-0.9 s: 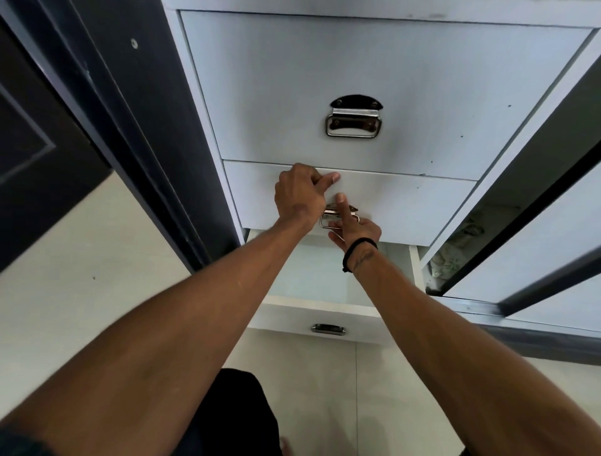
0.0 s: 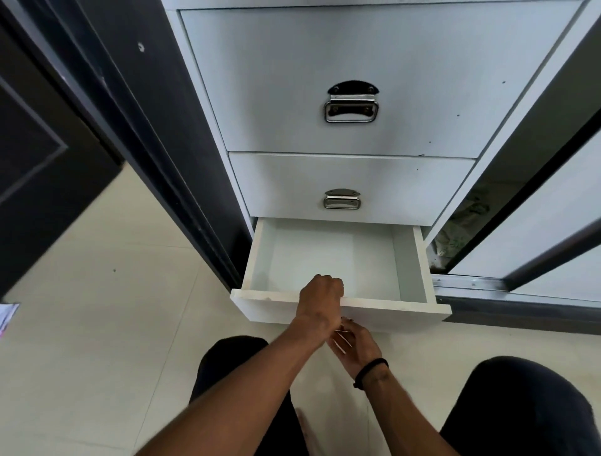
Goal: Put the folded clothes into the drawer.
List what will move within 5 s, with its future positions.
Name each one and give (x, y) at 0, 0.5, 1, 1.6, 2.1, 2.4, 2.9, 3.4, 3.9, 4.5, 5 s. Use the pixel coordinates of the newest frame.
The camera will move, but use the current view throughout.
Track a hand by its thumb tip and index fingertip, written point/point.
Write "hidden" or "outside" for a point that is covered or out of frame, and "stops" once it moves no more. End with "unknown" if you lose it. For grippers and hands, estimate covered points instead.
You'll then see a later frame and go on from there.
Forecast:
white drawer with metal handle: (338, 282) (346, 318) (342, 328) (342, 329) outside stops
stack of folded beige and white clothes: hidden hidden hidden hidden hidden hidden hidden hidden hidden outside (390, 305)
left hand: (331, 309)/(338, 291) (326, 357)/(337, 339) (319, 370)/(329, 351) (310, 374)/(328, 351) outside unknown
right hand: (339, 325)/(336, 324) (337, 374)/(333, 373) (325, 382)/(322, 380) (314, 383)/(308, 382) (568, 431)/(573, 430) unknown

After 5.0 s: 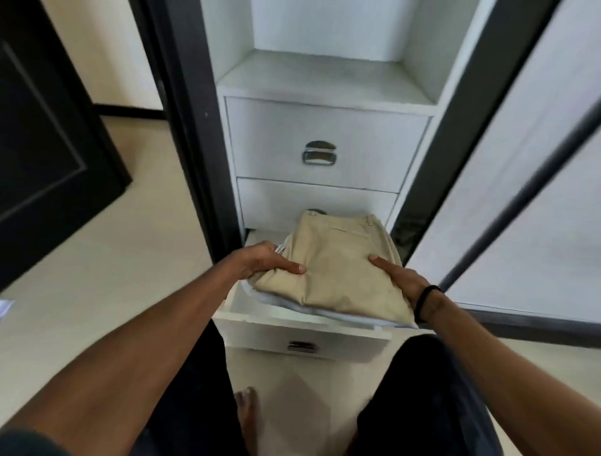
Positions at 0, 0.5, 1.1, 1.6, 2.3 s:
white drawer with metal handle: (305, 327) (305, 327) (297, 275) (295, 278) (303, 223)
stack of folded beige and white clothes: (336, 268) (305, 276) (298, 281) (298, 281) hidden
left hand: (307, 276)/(291, 269) (280, 283)/(266, 271) (289, 320)/(294, 308) (288, 318)/(291, 309) (302, 237)/(299, 241)
right hand: (367, 256)/(373, 271) (321, 270)/(330, 281) (310, 318)/(307, 327) (296, 342)/(295, 341) (312, 239)/(305, 256)

